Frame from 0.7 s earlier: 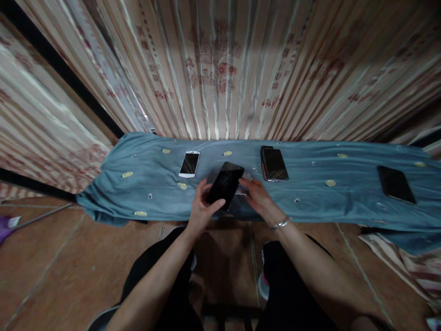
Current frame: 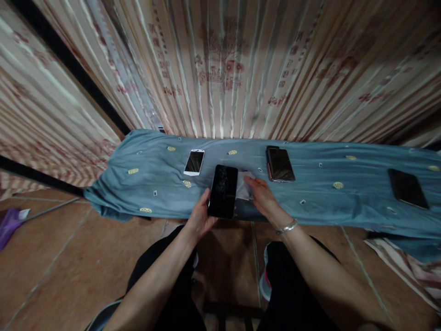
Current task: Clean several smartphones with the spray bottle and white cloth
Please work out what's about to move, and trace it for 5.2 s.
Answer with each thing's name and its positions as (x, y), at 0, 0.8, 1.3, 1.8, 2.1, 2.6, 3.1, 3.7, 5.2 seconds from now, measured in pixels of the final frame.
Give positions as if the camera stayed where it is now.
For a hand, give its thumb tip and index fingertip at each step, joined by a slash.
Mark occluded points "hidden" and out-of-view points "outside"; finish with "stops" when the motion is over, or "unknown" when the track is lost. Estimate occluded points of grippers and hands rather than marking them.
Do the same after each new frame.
black smartphone: (223, 191) (230, 202) (224, 199) (226, 200) (232, 202) (231, 198) (227, 201) (222, 185) (227, 189)
white cloth: (243, 185) (235, 182) (230, 183) (233, 186) (237, 178) (236, 179) (229, 181) (220, 191) (223, 187)
left hand: (211, 188)/(225, 190) (224, 193)/(234, 195) (214, 190)/(226, 187) (219, 190)/(231, 192) (223, 191)/(236, 197) (217, 191)/(234, 194) (216, 188)/(232, 189) (202, 184)/(222, 190) (211, 184)/(226, 181)
right hand: (244, 176)/(245, 177) (229, 188)/(229, 170) (222, 201)/(215, 184) (230, 200)/(216, 191) (237, 187)/(226, 178) (242, 182)/(235, 169) (231, 191)/(219, 180) (220, 207)/(205, 197) (228, 202)/(214, 189)

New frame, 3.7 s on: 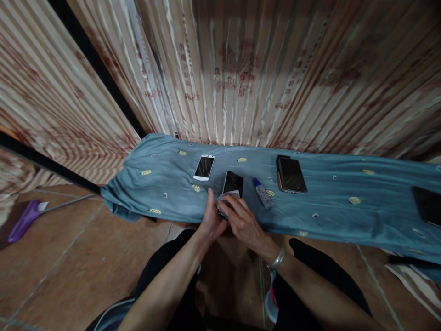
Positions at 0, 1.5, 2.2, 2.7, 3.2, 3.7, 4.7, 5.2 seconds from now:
black smartphone: (232, 191) (236, 195) (242, 203) (237, 194) (234, 190) (226, 186) (228, 188) (228, 190)
white cloth: (230, 197) (233, 193) (243, 180) (246, 181) (242, 188) (233, 199) (228, 202) (229, 209)
left hand: (212, 189)/(231, 196) (220, 189)/(235, 188) (234, 194)/(244, 197) (228, 189)/(238, 194) (226, 187)/(236, 189) (216, 183)/(230, 184) (211, 181)/(231, 186) (216, 185)/(233, 187)
right hand: (229, 213)/(215, 202) (237, 209)/(224, 194) (249, 188)/(241, 173) (248, 187)/(246, 173) (243, 192)/(241, 179) (235, 204)/(231, 190) (229, 211)/(222, 200) (227, 207)/(224, 198)

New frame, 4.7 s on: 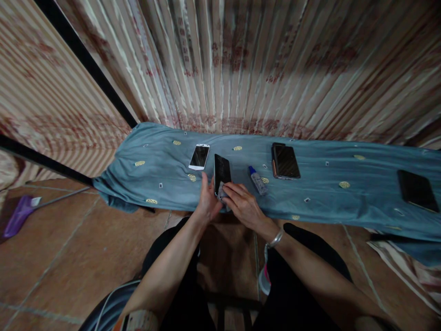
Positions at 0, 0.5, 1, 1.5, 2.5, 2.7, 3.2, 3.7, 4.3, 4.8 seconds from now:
black smartphone: (223, 177) (223, 178) (234, 187) (239, 190) (240, 193) (238, 190) (235, 183) (231, 181) (234, 185) (232, 189)
white cloth: (223, 190) (224, 197) (230, 177) (240, 168) (248, 174) (250, 174) (249, 178) (240, 179) (241, 171) (234, 177)
left hand: (205, 170)/(226, 174) (211, 174)/(227, 175) (228, 183)/(238, 176) (239, 191)/(238, 181) (231, 187)/(244, 188) (226, 184)/(242, 186) (222, 182)/(238, 182) stops
right hand: (224, 198)/(217, 188) (222, 194)/(219, 186) (229, 179)/(227, 171) (240, 167)/(240, 156) (250, 166)/(242, 166) (251, 167)/(244, 169) (247, 168)/(243, 175) (239, 175)/(234, 179) (240, 170)/(247, 159) (234, 177)/(229, 171)

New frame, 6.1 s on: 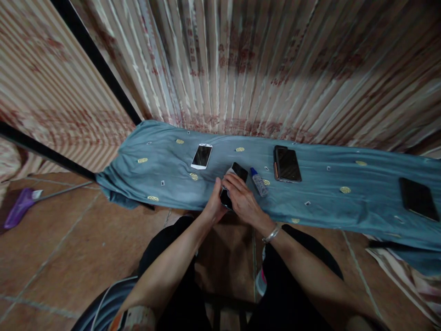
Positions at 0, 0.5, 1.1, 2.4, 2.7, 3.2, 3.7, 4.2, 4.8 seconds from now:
black smartphone: (234, 185) (234, 190) (234, 189) (231, 176) (229, 174) (222, 175) (215, 168) (213, 171) (216, 174)
white cloth: (229, 175) (234, 174) (233, 175) (242, 169) (236, 174) (230, 174) (228, 186) (228, 187) (213, 191)
left hand: (218, 179)/(234, 179) (223, 179)/(239, 179) (222, 179)/(238, 178) (221, 175)/(233, 173) (220, 172)/(230, 170) (215, 177)/(219, 172) (207, 171)/(213, 166) (206, 174)/(213, 168) (209, 177)/(212, 176)
right hand: (230, 191)/(217, 182) (237, 182)/(227, 171) (237, 185)/(226, 176) (244, 174)/(244, 159) (239, 174)/(236, 163) (231, 174)/(229, 164) (231, 188)/(226, 174) (232, 188)/(223, 180) (215, 197)/(206, 190)

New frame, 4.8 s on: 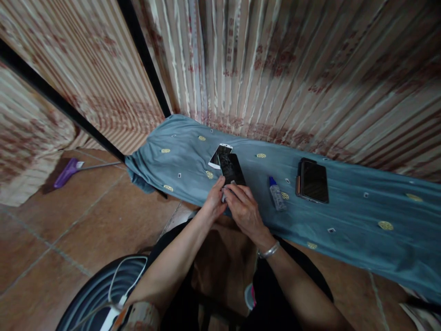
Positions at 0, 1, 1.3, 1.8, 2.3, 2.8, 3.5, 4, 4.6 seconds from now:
black smartphone: (233, 176) (241, 176) (236, 174) (227, 169) (236, 177) (252, 193) (252, 199) (245, 191) (237, 180)
white cloth: (227, 192) (235, 183) (229, 188) (226, 190) (241, 188) (257, 180) (250, 181) (240, 186) (231, 196)
left hand: (225, 177)/(228, 177) (228, 179)/(241, 176) (221, 177)/(233, 178) (216, 172)/(227, 169) (231, 178)/(235, 176) (249, 192)/(251, 190) (250, 195)/(253, 192) (237, 184)/(245, 187) (229, 174)/(234, 181)
right hand: (228, 199)/(220, 190) (235, 185)/(233, 174) (232, 192)/(225, 180) (232, 199)/(222, 187) (246, 190)/(237, 179) (261, 181)/(255, 172) (255, 186)/(246, 174) (245, 191)/(236, 180) (237, 202)/(224, 191)

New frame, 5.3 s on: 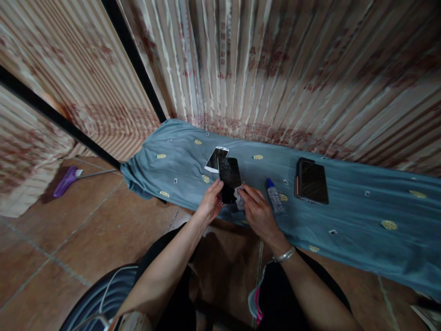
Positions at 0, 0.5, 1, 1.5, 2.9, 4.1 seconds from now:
black smartphone: (230, 180) (244, 192) (250, 201) (250, 208) (242, 193) (227, 178)
white cloth: (239, 198) (252, 187) (256, 183) (250, 185) (254, 187) (237, 201)
left hand: (227, 181)/(228, 178) (241, 192)/(244, 187) (250, 200)/(251, 195) (252, 205)/(254, 198) (241, 193)/(243, 188) (224, 178)/(225, 179)
right hand: (247, 200)/(235, 188) (259, 190)/(250, 180) (261, 187)/(252, 178) (256, 189)/(246, 180) (259, 188)/(250, 177) (242, 200)/(233, 192)

